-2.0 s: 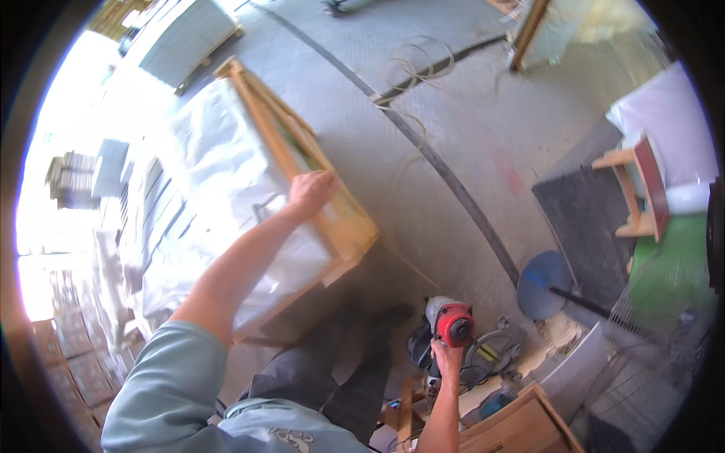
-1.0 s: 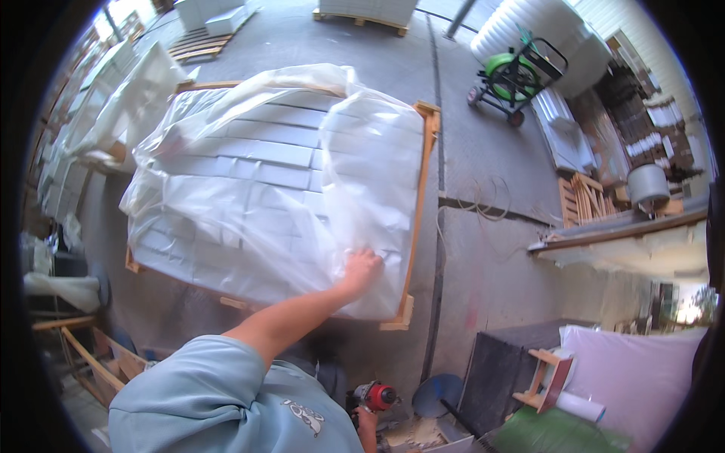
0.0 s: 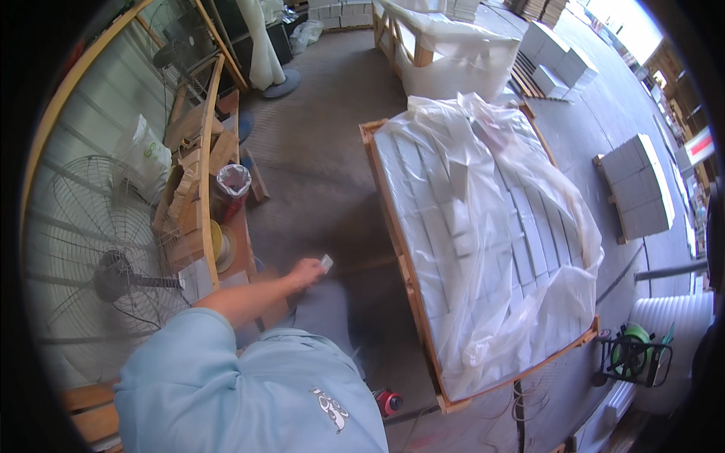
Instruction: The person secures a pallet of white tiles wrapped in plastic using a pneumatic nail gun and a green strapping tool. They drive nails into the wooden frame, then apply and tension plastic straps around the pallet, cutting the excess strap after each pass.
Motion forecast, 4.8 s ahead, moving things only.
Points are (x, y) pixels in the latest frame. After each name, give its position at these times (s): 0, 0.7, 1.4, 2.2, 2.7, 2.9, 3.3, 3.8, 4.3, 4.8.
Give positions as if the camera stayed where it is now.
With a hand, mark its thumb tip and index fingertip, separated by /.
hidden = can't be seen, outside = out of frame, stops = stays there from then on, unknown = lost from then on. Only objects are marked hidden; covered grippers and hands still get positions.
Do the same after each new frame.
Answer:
red and silver pneumatic nail gun: (386, 403) (357, 344) (304, 290) (268, 212) (262, 180) (253, 165) (260, 148) (294, 158) (298, 151) (305, 152)
small metal corner bracket: (326, 263) (339, 178) (363, 151) hidden hidden hidden hidden (370, 147) stops
left hand: (325, 269)/(324, 271) (336, 180)/(331, 188) (360, 152)/(357, 154) (399, 158)/(413, 158) (377, 120)/(378, 123) (355, 116)/(352, 118) (353, 131)/(360, 130) (367, 148)/(381, 147) (371, 146)/(375, 143) (370, 145)/(371, 143)
right hand: (370, 398)/(373, 398) (349, 300)/(351, 302) (281, 282)/(281, 285) (261, 193)/(256, 194) (258, 165)/(255, 166) (251, 151)/(250, 151) (258, 137)/(255, 136) (292, 148)/(291, 147) (292, 143)/(294, 144) (295, 146)/(300, 145)

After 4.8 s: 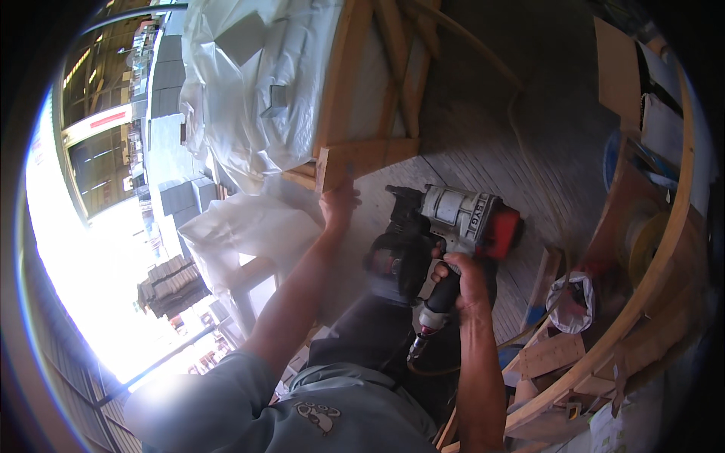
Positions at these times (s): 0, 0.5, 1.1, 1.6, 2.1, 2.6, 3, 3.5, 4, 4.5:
red and silver pneumatic nail gun: (442, 230) (419, 219) (453, 221) (466, 246) (466, 246) (471, 236) (476, 231) (474, 231) stops
small metal corner bracket: (348, 173) (357, 175) hidden hidden hidden hidden (359, 230) stops
small metal corner bracket: hidden hidden hidden (280, 119) (279, 142) (380, 182) (422, 201) (433, 200) (434, 204) (428, 195)
left hand: (351, 180)/(350, 186) (345, 189)/(349, 190) (330, 203)/(332, 205) (293, 110)/(274, 125) (290, 130)/(266, 128) (397, 240)/(390, 231) (421, 203)/(409, 202) (434, 202)/(427, 201) (434, 211)/(435, 211) (409, 226)/(407, 222)
right hand: (450, 256)/(441, 252) (432, 241)/(424, 233) (462, 238)/(455, 234) (472, 257)/(468, 255) (469, 256)/(467, 253) (474, 246)/(471, 244) (478, 237)/(475, 237) stops

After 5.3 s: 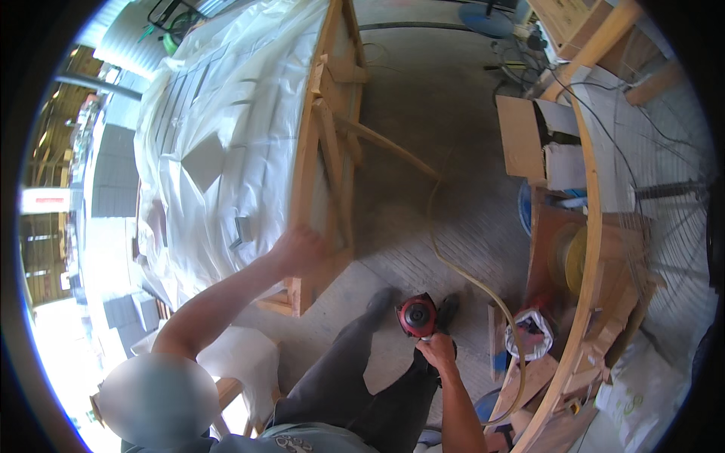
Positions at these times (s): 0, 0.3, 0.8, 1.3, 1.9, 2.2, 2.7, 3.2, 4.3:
red and silver pneumatic nail gun: (419, 319) (413, 354) (357, 382) (305, 355) (307, 352) (320, 344) (341, 303) (345, 294) (390, 364)
left hand: (319, 249)/(316, 249) (328, 244)/(317, 241) (331, 244)/(315, 239) (334, 239)/(323, 229) (338, 236)/(327, 224) (336, 232)/(323, 224) (330, 229)/(315, 227) (335, 243)/(320, 239) (342, 243)/(328, 242)
right hand: (421, 342)/(426, 341) (403, 371)/(402, 373) (341, 389)/(341, 382) (296, 370)/(297, 359) (298, 362)/(298, 354) (311, 347)/(310, 343) (342, 309)/(341, 306) (346, 299)/(344, 296) (379, 376)/(384, 375)

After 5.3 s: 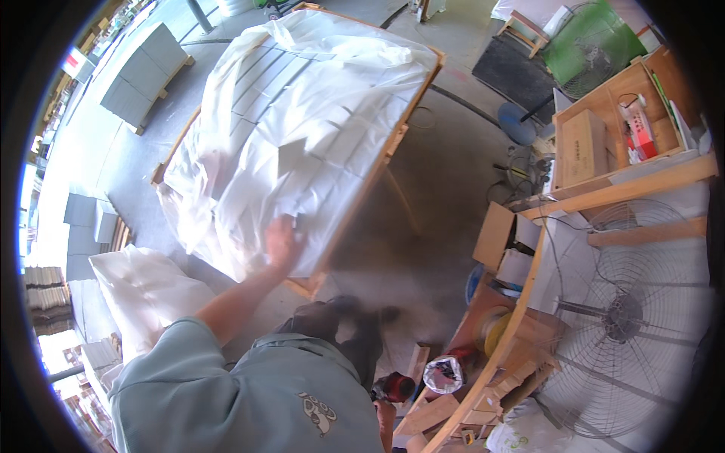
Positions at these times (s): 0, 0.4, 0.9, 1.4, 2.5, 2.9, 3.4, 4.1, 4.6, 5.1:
red and silver pneumatic nail gun: (391, 388) (432, 364) (494, 282) (543, 169) (544, 67) (533, 52) (523, 75) (513, 67) (509, 74) (497, 52)
small metal corner bracket: (300, 223) (300, 223) hidden hidden (398, 172) (416, 142) (426, 128) (476, 87) (456, 54) (401, 17)
left hand: (303, 236)/(293, 221) (297, 231)/(289, 228) (295, 233)/(289, 233) (296, 236)/(290, 236) (391, 199)/(388, 207) (415, 166)/(412, 173) (430, 150)/(426, 157) (480, 106)/(478, 114) (462, 73)/(459, 79) (404, 32)/(401, 37)
right hand: (374, 402)/(376, 404) (421, 378)/(422, 383) (491, 296)/(490, 296) (549, 177)/(544, 178) (547, 71)/(546, 72) (538, 58)/(536, 58) (528, 81)/(527, 82) (521, 74)/(520, 75) (515, 78)/(518, 81) (500, 55)/(504, 59)

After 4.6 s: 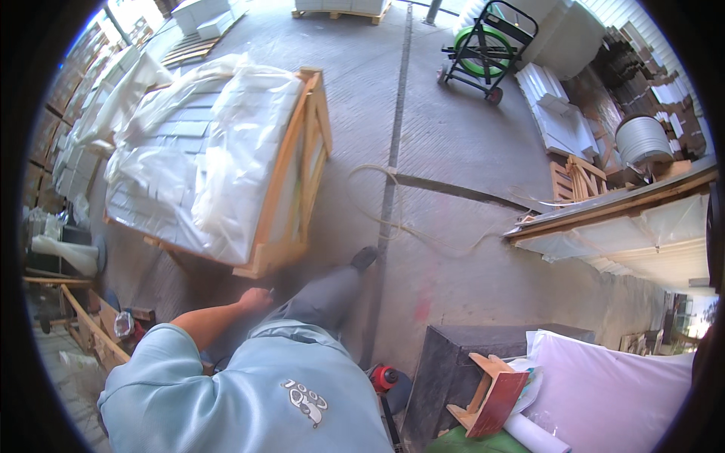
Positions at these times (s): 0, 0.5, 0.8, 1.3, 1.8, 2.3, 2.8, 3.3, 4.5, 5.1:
red and silver pneumatic nail gun: (382, 379) (406, 364) (434, 340) (453, 315) (502, 265) (513, 233) (515, 201) (516, 187) (540, 174) (540, 174)
small metal corner bracket: (271, 291) (335, 205) (342, 194) (349, 193) (409, 165) (435, 122) (454, 91) (468, 92) hidden hidden
left hand: (270, 304)/(266, 302) (335, 212)/(332, 212) (341, 198)/(335, 200) (350, 197)/(342, 203) (413, 170)/(405, 173) (441, 150)/(431, 153) (460, 94)/(454, 98) (471, 93)/(466, 96) (509, 117)/(504, 122) (479, 111)/(478, 119)
right hand: (373, 387)/(372, 391) (395, 364)/(396, 371) (423, 341)/(423, 350) (446, 322)/(447, 328) (505, 267)/(504, 273) (519, 234)/(518, 241) (520, 183)/(518, 194) (523, 179)/(521, 190) (536, 142)/(533, 145) (522, 105)/(521, 110)

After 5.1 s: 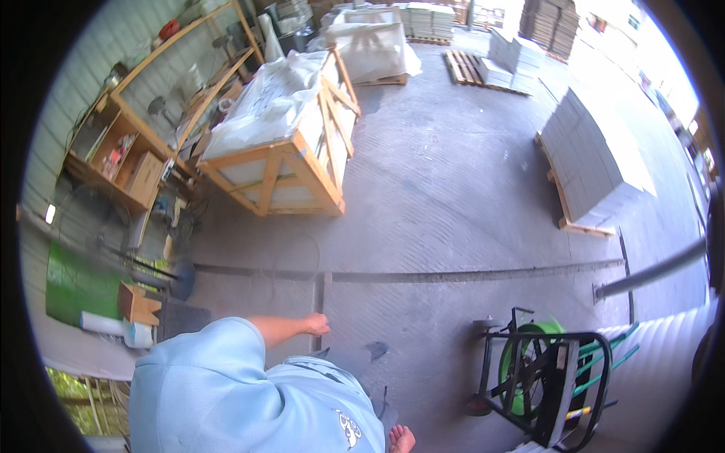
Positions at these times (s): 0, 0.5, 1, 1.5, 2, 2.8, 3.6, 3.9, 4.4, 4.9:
yellowish air hose: (294, 260) (294, 260) (294, 260) (294, 260) (294, 260) (294, 260) (283, 284) (250, 343) outside outside
left hand: (328, 331)/(320, 332) (327, 346)/(323, 353) (323, 370)/(324, 376) (293, 328)/(297, 337) (297, 332)/(300, 339) (280, 286)/(284, 291) (287, 291)/(291, 295) (290, 349)/(298, 356) outside outside
right hand: (407, 428)/(403, 427) (443, 404)/(443, 404) (460, 344)/(459, 348) (405, 279)/(407, 283) (324, 187)/(322, 188) (296, 147)/(292, 136) (286, 149)/(278, 138) (283, 159)/(275, 148) (283, 163)/(275, 152) (290, 157)/(281, 147)

